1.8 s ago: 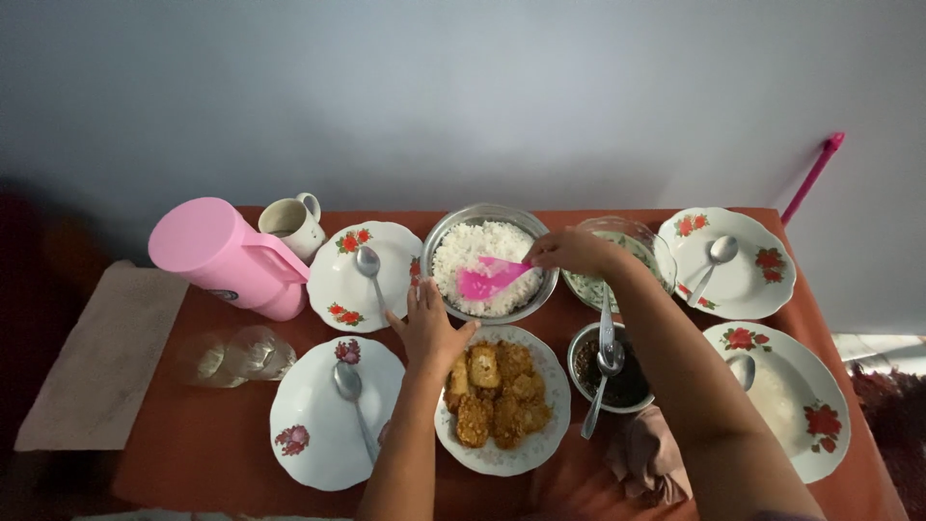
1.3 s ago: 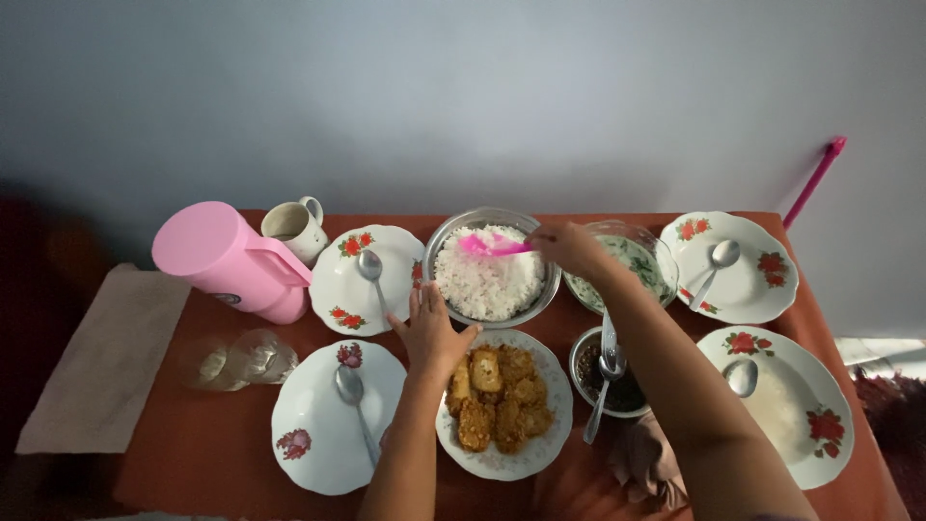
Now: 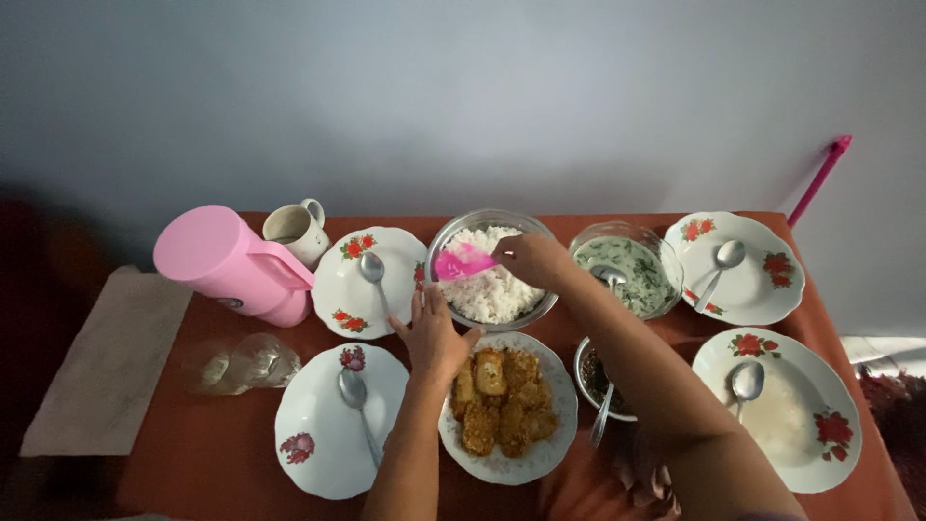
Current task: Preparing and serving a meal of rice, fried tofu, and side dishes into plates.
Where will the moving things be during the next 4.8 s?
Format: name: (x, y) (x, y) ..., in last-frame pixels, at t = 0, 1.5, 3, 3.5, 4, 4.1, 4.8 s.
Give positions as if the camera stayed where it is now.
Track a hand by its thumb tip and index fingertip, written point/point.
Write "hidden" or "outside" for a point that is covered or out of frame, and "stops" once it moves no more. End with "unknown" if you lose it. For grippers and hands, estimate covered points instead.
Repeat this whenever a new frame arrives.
pink plastic rice paddle: (466, 266) (478, 258) (483, 279) (480, 280) (485, 280) (479, 276) (509, 248)
right hand: (496, 255)/(495, 255) (527, 264)/(492, 255) (523, 272)/(506, 265) (521, 274)/(502, 267) (521, 271)/(505, 268) (518, 271)/(501, 266) (540, 266)/(520, 246)

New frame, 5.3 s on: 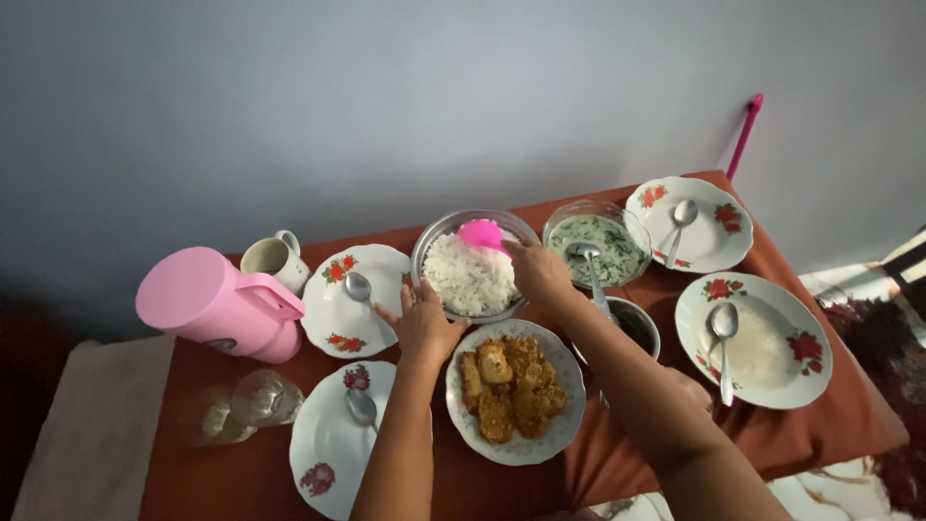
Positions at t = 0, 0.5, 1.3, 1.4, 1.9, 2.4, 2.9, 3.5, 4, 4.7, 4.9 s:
pink plastic rice paddle: (489, 237) (499, 244) (508, 254) (503, 260) (485, 255) (478, 239) (493, 253) (471, 278) (480, 274) (473, 271) (484, 282)
left hand: (469, 326)/(419, 283) (466, 328)/(420, 285) (463, 323)/(419, 282) (464, 324)/(419, 283) (463, 325)/(418, 285) (464, 326)/(416, 285) (465, 323)/(417, 283) (447, 318)/(418, 278) (430, 314)/(419, 279) stops
right hand: (520, 268)/(508, 247) (526, 268)/(511, 246) (527, 287)/(522, 269) (521, 301)/(515, 270) (508, 309)/(501, 255) (505, 260)/(488, 240) (526, 269)/(511, 243) (512, 279)/(492, 269) (518, 275)/(499, 268) stops

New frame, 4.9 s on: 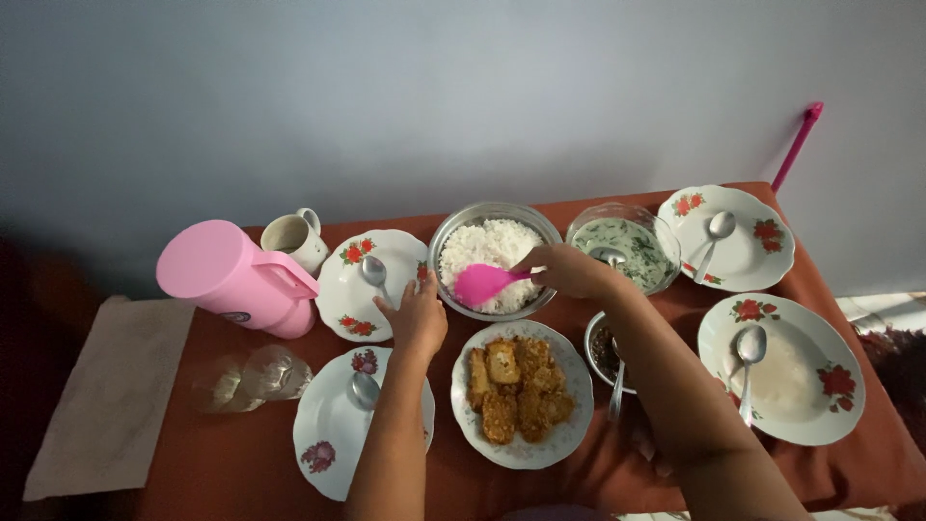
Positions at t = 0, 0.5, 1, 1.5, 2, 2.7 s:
pink plastic rice paddle: (492, 281) (494, 275) (510, 234) (499, 244) (484, 245) (465, 258)
left hand: (434, 302)/(428, 273) (458, 313)/(425, 274) (458, 315)/(426, 276) (461, 318)/(429, 279) (468, 323)/(434, 289) (454, 335)/(431, 309)
right hand: (527, 278)/(511, 270) (534, 275)/(515, 267) (534, 259)/(520, 241) (489, 278)/(503, 258) (491, 283)/(490, 278) (494, 282)/(503, 291)

